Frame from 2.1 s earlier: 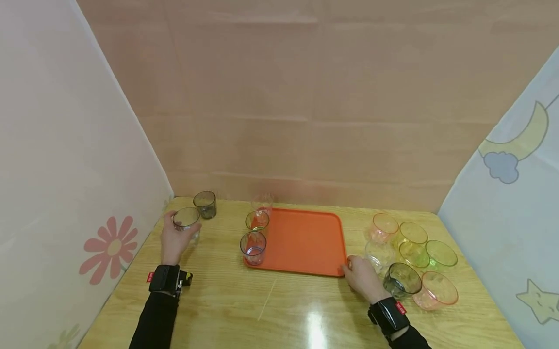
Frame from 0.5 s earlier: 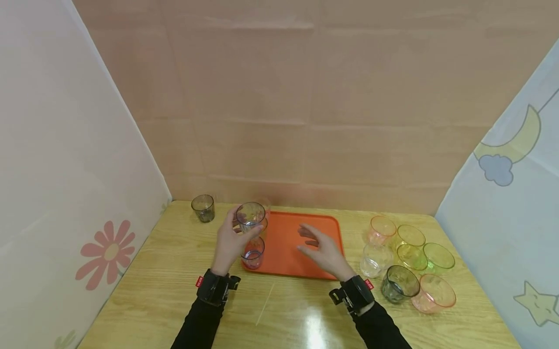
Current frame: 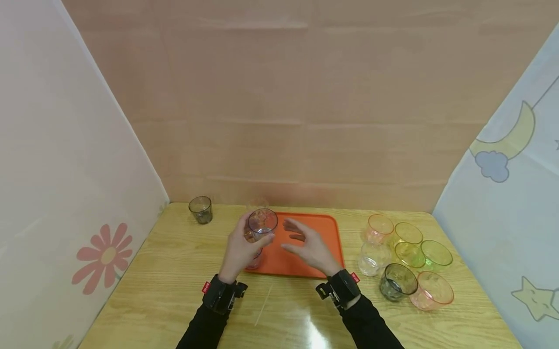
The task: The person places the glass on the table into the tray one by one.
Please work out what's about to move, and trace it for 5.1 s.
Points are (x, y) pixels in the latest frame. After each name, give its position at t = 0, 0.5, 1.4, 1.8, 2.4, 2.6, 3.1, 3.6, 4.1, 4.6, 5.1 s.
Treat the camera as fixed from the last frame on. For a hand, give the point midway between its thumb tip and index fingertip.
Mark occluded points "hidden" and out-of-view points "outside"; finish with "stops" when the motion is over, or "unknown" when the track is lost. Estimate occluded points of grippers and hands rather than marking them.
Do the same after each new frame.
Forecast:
purple-tinted clear glass: (263, 224) (273, 228) (283, 225) (284, 225) (285, 225) (286, 225) (284, 224) (282, 222) (279, 218) (280, 216) (281, 213)
left hand: (266, 224) (278, 230) (238, 219) (236, 223) (238, 240) (241, 242) (241, 248) stops
right hand: (286, 235) (278, 232) (286, 228) (286, 226) (288, 225) (289, 226) (287, 226) (284, 221) (282, 218) (284, 215) (285, 211)

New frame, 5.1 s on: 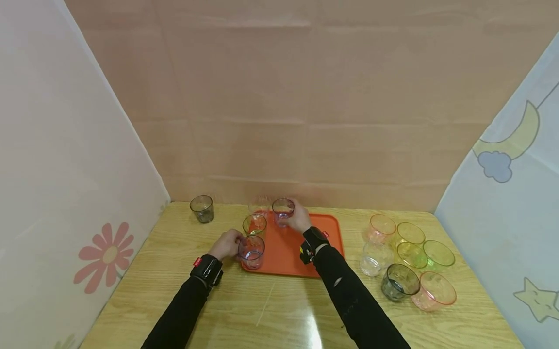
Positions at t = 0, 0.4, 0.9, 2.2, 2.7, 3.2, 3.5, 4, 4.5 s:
left hand: (246, 250) (245, 250) (245, 250) (246, 250) (248, 249) (243, 243) (235, 230) (215, 215) (200, 208)
right hand: (286, 211) (285, 210) (285, 210) (305, 228) (312, 243) (323, 269) (335, 267) (351, 261) (351, 267)

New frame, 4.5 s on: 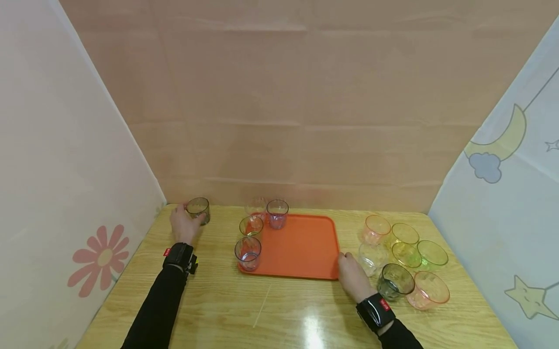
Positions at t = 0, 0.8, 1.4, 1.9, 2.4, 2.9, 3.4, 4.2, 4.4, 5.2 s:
smoky gray glass: (199, 210) (200, 210) (199, 211) (198, 207) (201, 205) (208, 205) (222, 205) (254, 214) (263, 218) (277, 223)
left hand: (196, 210) (196, 208) (199, 209) (199, 205) (202, 203) (211, 202) (224, 203) (258, 214) (267, 218) (284, 226)
right hand: (347, 267) (347, 267) (347, 266) (347, 265) (347, 266) (344, 267) (327, 251) (302, 241) (295, 238) (284, 229)

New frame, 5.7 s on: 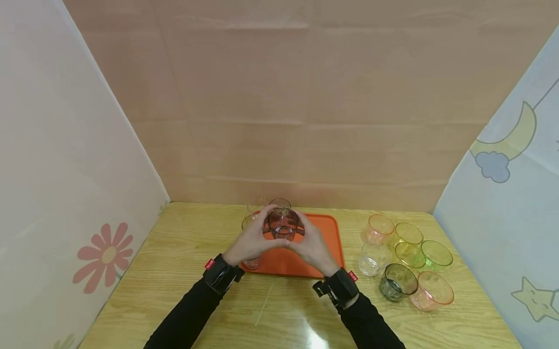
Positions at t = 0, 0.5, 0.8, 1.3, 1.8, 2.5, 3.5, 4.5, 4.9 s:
left hand: (287, 226) (273, 220) (260, 219) (238, 223) (243, 243) (245, 248) stops

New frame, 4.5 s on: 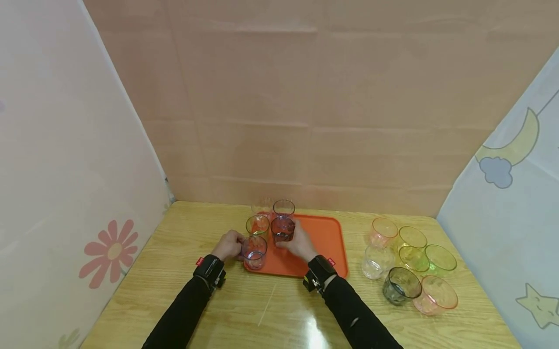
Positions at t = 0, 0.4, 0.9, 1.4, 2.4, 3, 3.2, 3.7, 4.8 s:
right hand: (286, 233) (286, 234) (293, 239) (311, 237) (365, 253) (406, 267) (410, 274) (412, 283) (410, 283)

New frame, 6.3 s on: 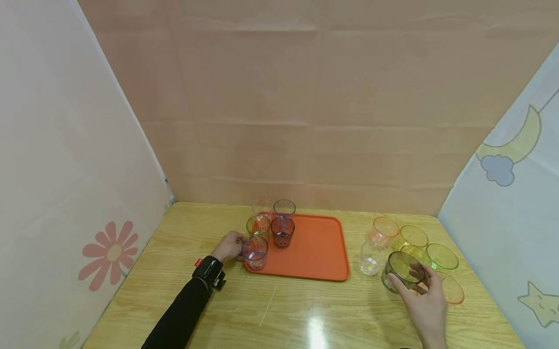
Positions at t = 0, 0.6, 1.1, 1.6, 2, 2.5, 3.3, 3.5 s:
smoky gray glass: (402, 272) (376, 258) (350, 246) (338, 242) (328, 241) (309, 243) (285, 250) (284, 250)
right hand: (411, 270) (384, 255) (357, 244) (345, 240) (336, 241) (313, 242) (288, 250) (286, 250)

